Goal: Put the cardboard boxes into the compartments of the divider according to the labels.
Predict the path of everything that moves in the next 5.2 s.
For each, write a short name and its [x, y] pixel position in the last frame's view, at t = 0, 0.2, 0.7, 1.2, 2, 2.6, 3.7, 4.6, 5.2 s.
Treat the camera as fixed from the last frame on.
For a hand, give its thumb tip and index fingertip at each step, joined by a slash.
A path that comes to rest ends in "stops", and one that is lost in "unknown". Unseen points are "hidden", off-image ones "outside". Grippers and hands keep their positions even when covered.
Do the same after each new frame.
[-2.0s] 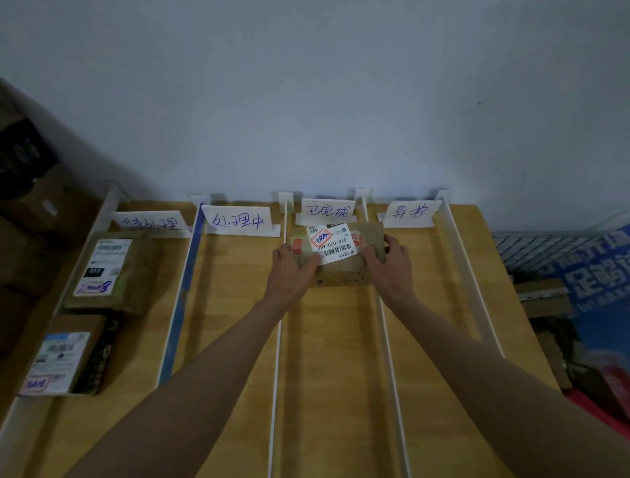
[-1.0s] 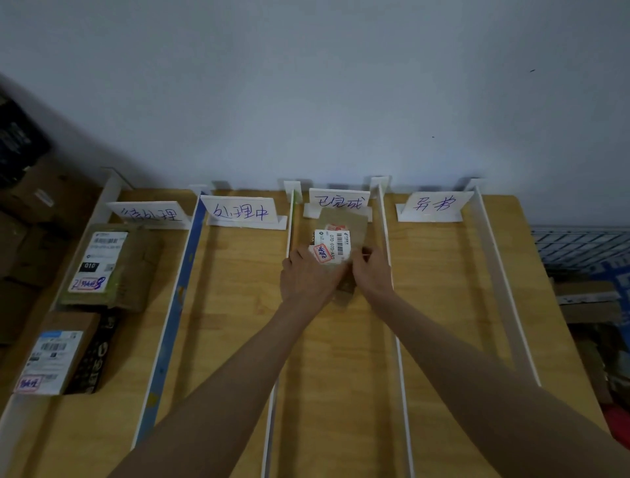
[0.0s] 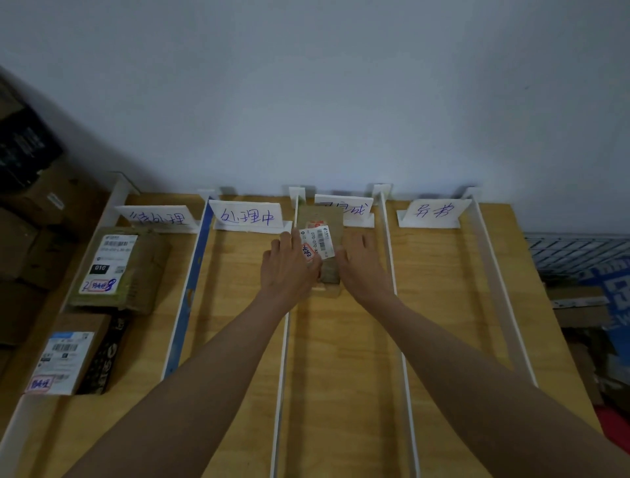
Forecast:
small cardboard box with blue-marked label and small side sticker: hidden hidden outside outside outside outside outside [163, 384] [223, 279]
left hand: [317, 252]/[292, 227] [307, 251]/[286, 223] outside unknown
right hand: [341, 247]/[347, 237] [337, 249]/[342, 229] [23, 428]/[42, 362] outside outside outside outside [125, 431]/[174, 392] [224, 282]/[231, 283]

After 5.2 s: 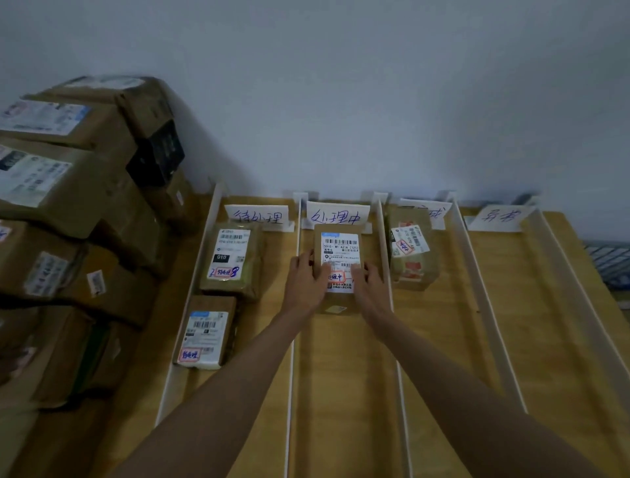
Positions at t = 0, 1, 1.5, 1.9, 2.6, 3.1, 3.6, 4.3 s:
small cardboard box with blue-marked label and small side sticker: [339, 267] [320, 253] stops
left hand: [325, 260]/[314, 248] [310, 252]/[301, 241] [290, 265]/[282, 252] [202, 337]/[194, 321] outside outside outside outside
right hand: [354, 266]/[353, 269] [331, 253]/[339, 250] [319, 265]/[324, 251] [246, 305]/[252, 272] outside outside outside outside

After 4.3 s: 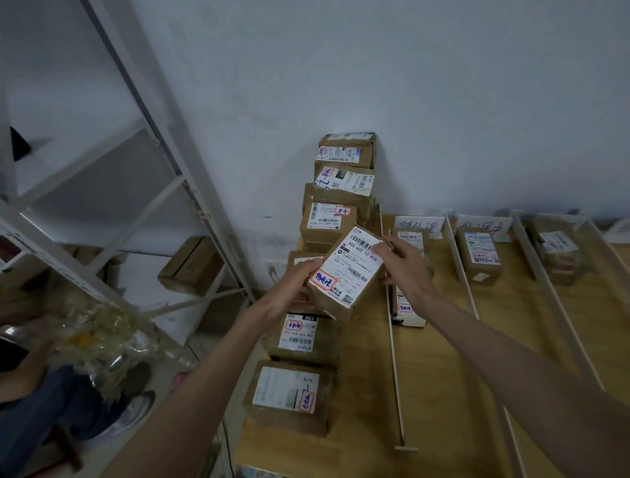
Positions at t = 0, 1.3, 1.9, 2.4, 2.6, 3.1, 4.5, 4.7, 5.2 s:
tall cardboard box with large white barcode label: [346, 272] [439, 289] [512, 306] [504, 306] [486, 310] [456, 317] [445, 297] stops
left hand: [319, 255]/[329, 268] [423, 272]/[431, 287] [467, 291]/[451, 288] [468, 318]/[450, 308] [461, 319]/[447, 313] [433, 316]/[422, 308] [432, 297]/[424, 284] [440, 290]/[429, 278] [395, 341]/[379, 332]
right hand: [373, 246]/[371, 243] [464, 277]/[457, 283] [549, 292]/[536, 301] [548, 290]/[533, 299] [525, 294]/[515, 302] [482, 299]/[479, 307] [467, 283]/[467, 278] [478, 287]/[478, 275] [439, 321]/[431, 303]

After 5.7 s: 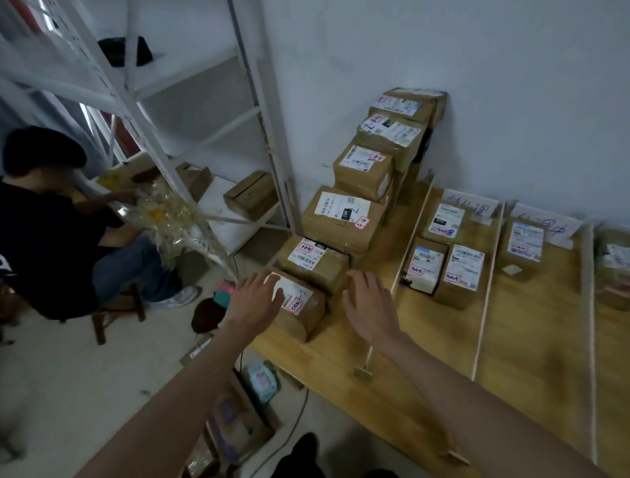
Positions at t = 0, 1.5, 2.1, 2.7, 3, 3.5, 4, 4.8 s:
cardboard box with pale label marked 5: [293, 303] [269, 307] [344, 330] [494, 371] outside outside outside outside
left hand: [282, 288]/[279, 277] [261, 287]/[259, 269] [348, 289]/[350, 267] [480, 333]/[475, 312] [560, 353]/[543, 326] outside/[611, 365] outside/[619, 312] outside/[628, 277]
right hand: [347, 289]/[350, 273] [287, 301]/[296, 305] [361, 326]/[361, 331] [523, 379]/[515, 385] outside outside outside outside

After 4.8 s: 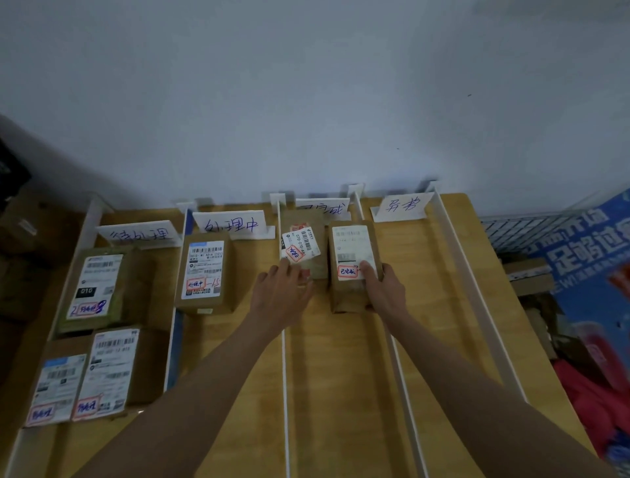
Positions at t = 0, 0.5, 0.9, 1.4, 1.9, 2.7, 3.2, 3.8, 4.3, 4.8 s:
cardboard box with pale label marked 5: [352, 263] [348, 247] stops
left hand: [311, 281]/[300, 273] [308, 289]/[301, 271] [300, 290]/[288, 269] outside/[111, 459] outside outside outside outside outside outside
right hand: [363, 260]/[369, 265] [358, 246]/[370, 250] [366, 277]/[372, 263] [249, 422]/[249, 375] outside outside outside outside outside outside

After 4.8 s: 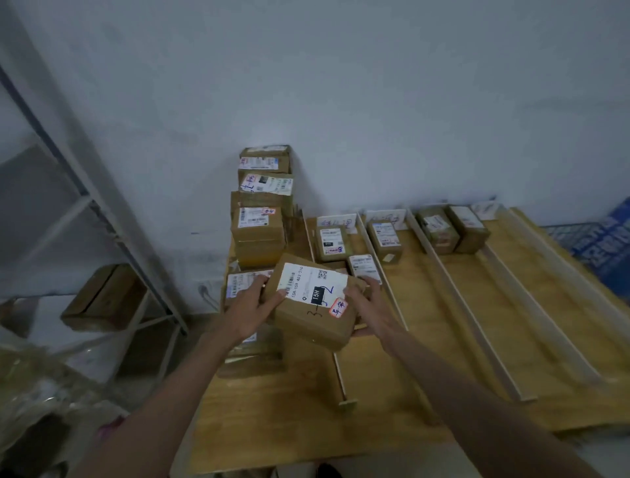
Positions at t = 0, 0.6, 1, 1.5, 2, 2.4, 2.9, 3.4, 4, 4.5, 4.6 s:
wide flat cardboard box marked 3-2: [312, 301] [462, 338] [584, 350] [627, 314] [605, 255] [575, 233] [527, 225] [500, 225] [505, 229] stops
left hand: [287, 288]/[275, 276] [427, 314]/[412, 296] [540, 327]/[515, 307] [590, 301]/[560, 286] [562, 255]/[540, 247] [553, 237]/[534, 237] [518, 226]/[507, 230] [501, 230]/[491, 231] [512, 235]/[494, 233] [471, 289]/[446, 286] [461, 310]/[434, 305]
right hand: [344, 290]/[357, 279] [503, 347]/[505, 345] outside outside outside [598, 239]/[597, 243] [539, 231]/[540, 236] [515, 232]/[513, 237] [533, 224]/[524, 218] [499, 261]/[484, 248] [488, 278]/[472, 262]

